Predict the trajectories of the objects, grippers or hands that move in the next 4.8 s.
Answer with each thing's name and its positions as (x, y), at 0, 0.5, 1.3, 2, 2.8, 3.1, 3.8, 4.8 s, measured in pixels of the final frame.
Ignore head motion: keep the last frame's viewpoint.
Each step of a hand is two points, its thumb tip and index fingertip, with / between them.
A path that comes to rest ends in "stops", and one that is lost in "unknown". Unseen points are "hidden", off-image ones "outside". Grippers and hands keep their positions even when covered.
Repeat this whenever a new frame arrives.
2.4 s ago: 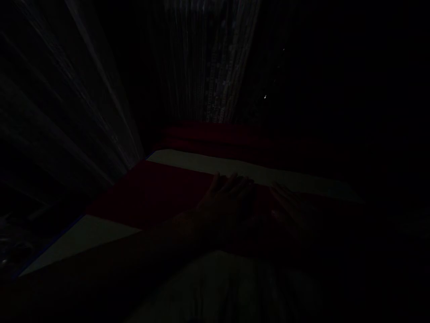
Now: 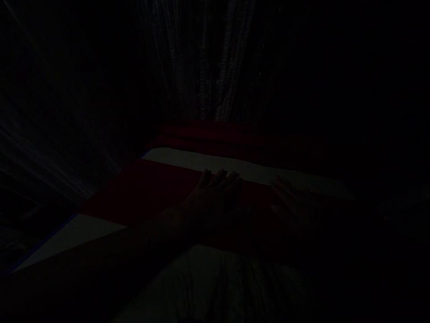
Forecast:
left hand: (254, 213)/(242, 180) (252, 213)/(241, 180) (260, 227)/(253, 191) (253, 211)/(242, 183) (247, 207)/(242, 182) (253, 211)/(244, 182) (258, 218)/(247, 184) (254, 217)/(245, 185)
right hand: (276, 207)/(271, 184) (269, 206)/(266, 184) (265, 214)/(260, 190) (265, 213)/(259, 189) (259, 220)/(253, 192) (260, 217)/(254, 192) (262, 214)/(255, 191) (265, 212)/(258, 189)

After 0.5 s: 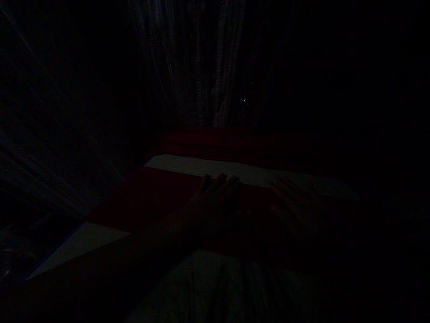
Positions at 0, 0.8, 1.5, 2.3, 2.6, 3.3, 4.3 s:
left hand: (253, 217)/(242, 184) (262, 230)/(254, 194) (254, 214)/(243, 186) (248, 211)/(243, 185) (254, 214)/(244, 186) (259, 221)/(247, 187) (255, 220)/(245, 188)
right hand: (271, 209)/(267, 186) (267, 217)/(261, 193) (267, 216)/(260, 192) (261, 223)/(255, 195) (262, 220)/(255, 195) (264, 217)/(256, 194) (267, 215)/(259, 192)

